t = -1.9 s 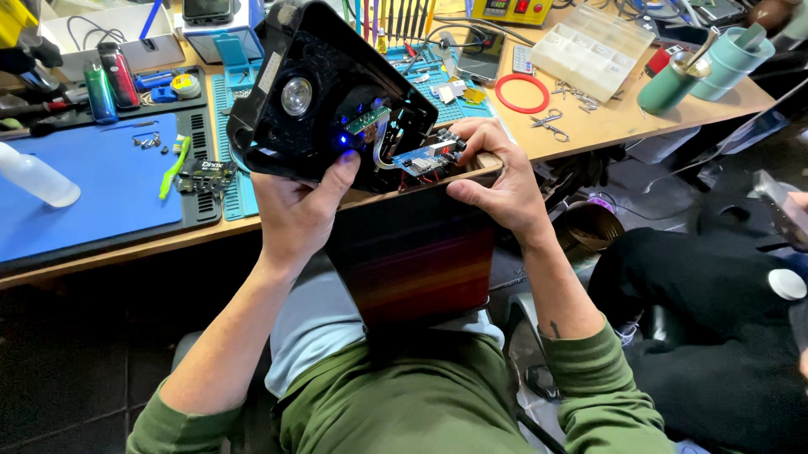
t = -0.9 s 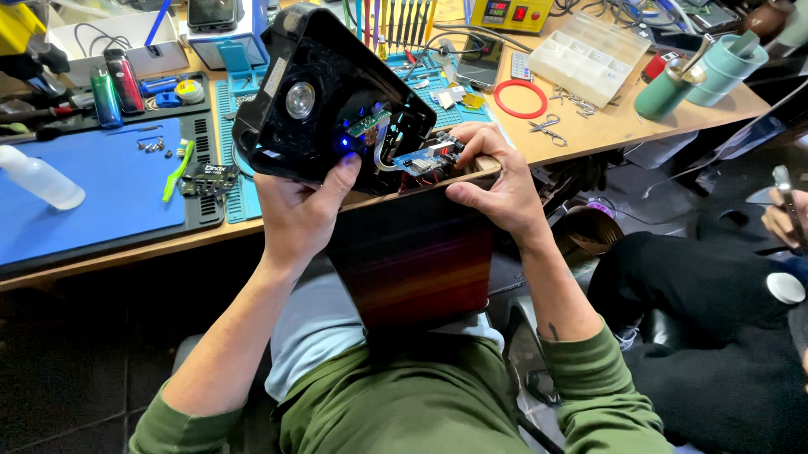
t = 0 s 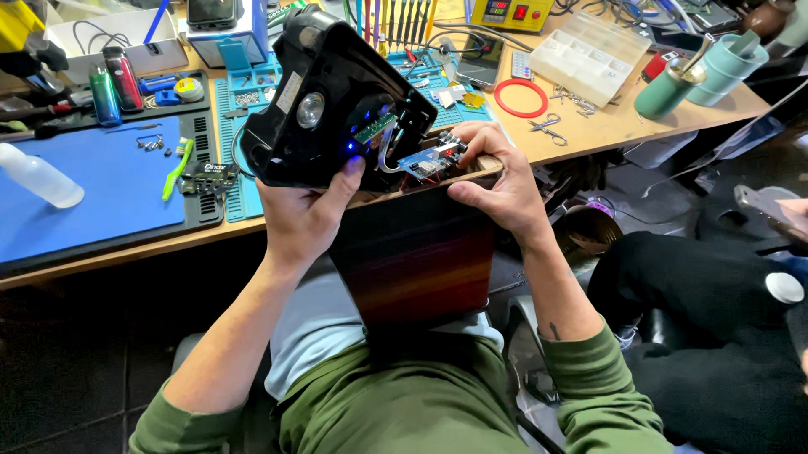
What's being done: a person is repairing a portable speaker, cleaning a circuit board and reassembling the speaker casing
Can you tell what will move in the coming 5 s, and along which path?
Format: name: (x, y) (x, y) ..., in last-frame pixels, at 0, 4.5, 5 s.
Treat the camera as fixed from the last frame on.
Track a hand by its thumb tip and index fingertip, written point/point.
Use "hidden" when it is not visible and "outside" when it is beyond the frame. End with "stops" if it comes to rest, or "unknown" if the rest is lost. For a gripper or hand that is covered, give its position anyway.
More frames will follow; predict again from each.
black speaker control panel with blue-lit dial: (337, 103) hidden (413, 276)
wooden speaker cabinet with colorful stripes: (415, 255) (421, 379) (435, 279)
right hand: (447, 191)/(464, 167) (568, 422)/(567, 412) (549, 325)/(572, 320)

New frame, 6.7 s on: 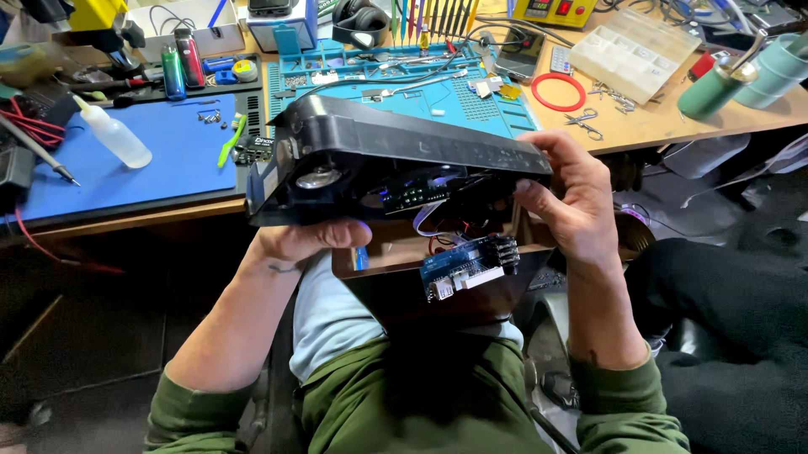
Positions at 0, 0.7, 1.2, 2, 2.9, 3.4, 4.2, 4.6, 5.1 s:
black speaker control panel with blue-lit dial: (398, 164) (403, 123) (416, 162) (379, 89) (377, 74) (377, 79) (381, 74) (384, 74) (388, 76)
wooden speaker cabinet with colorful stripes: (432, 288) (434, 270) (428, 269) (409, 222) (409, 222) (406, 220) (406, 230) stops
left hand: (350, 216)/(381, 211) (348, 153)/(316, 121) (288, 211)/(315, 110) (262, 119)/(281, 110) (274, 101)/(304, 88) (270, 106)/(308, 96) (279, 114)/(305, 95) (283, 114)/(313, 99) (283, 115)/(319, 99)
right hand: (514, 182)/(514, 146) (524, 163)/(533, 125) (538, 166)/(556, 128) (484, 163)/(529, 94) (382, 322)/(398, 311) (386, 269)/(383, 246) (465, 88)/(426, 97) (485, 92)/(439, 130) (486, 103)/(457, 139)

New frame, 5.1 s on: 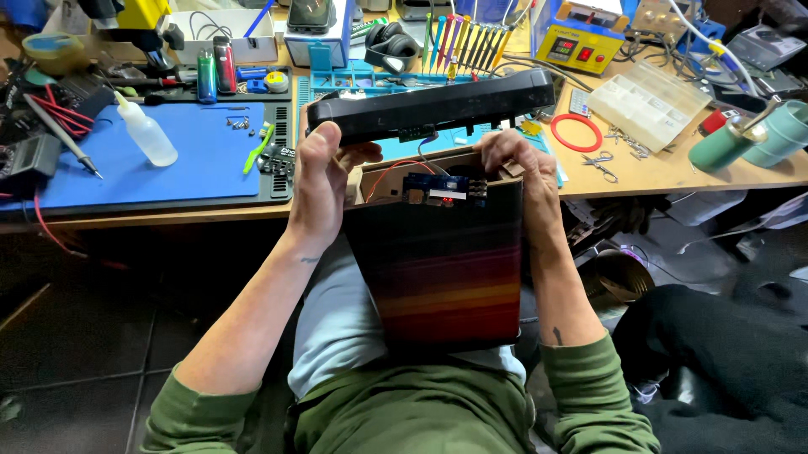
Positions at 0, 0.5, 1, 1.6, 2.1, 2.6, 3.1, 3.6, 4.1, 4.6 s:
left hand: (327, 133)/(359, 120) (330, 131)/(348, 114) (332, 135)/(352, 114) (328, 138)/(348, 120) (333, 133)/(353, 115) (333, 138)/(352, 124) (334, 133)/(356, 115) (325, 132)/(362, 123) (330, 134)/(371, 131) (328, 130)/(367, 134)
right hand: (525, 141)/(490, 171) (533, 155)/(483, 164) (499, 162)/(483, 162) (522, 168)/(490, 163) (505, 185)/(492, 170) (540, 127)/(499, 170) (534, 129)/(505, 170) (541, 129)/(492, 164) (548, 140)/(496, 172) (565, 159)/(527, 135)

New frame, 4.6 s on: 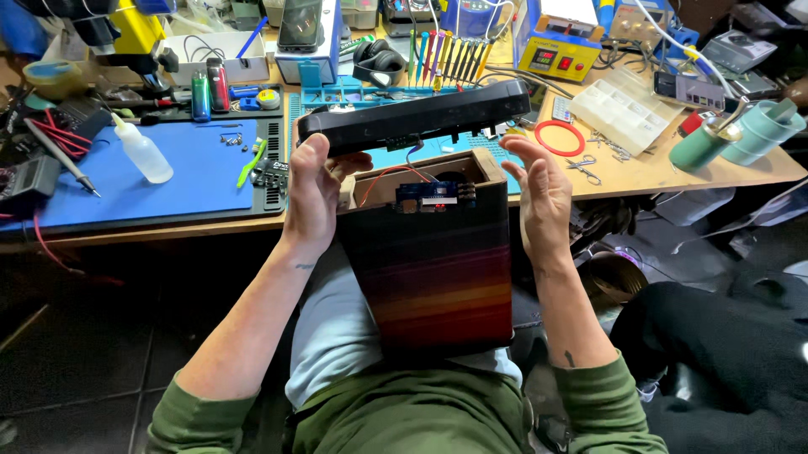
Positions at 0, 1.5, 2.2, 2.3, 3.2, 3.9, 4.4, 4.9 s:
black speaker control panel with blue-lit dial: (414, 117) (441, 140) (450, 165) (450, 158) (456, 198) (458, 223) (359, 167) (355, 164)
wooden speaker cabinet with colorful stripes: (429, 262) (433, 265) (438, 278) (437, 274) (433, 306) (437, 341) (427, 272) (433, 262)
left hand: (315, 142)/(353, 145) (370, 199)/(352, 123) (407, 260)/(366, 167) (403, 255)/(358, 161) (360, 273)/(359, 161) (395, 350)/(337, 253) (371, 296)/(291, 257) (382, 290)/(308, 287)
right hand: (540, 162)/(506, 141) (478, 216)/(488, 146) (474, 216)/(479, 155) (483, 215)/(487, 159) (516, 284)/(512, 255) (478, 216)/(464, 193) (505, 201)/(469, 173) (503, 193)/(484, 177)

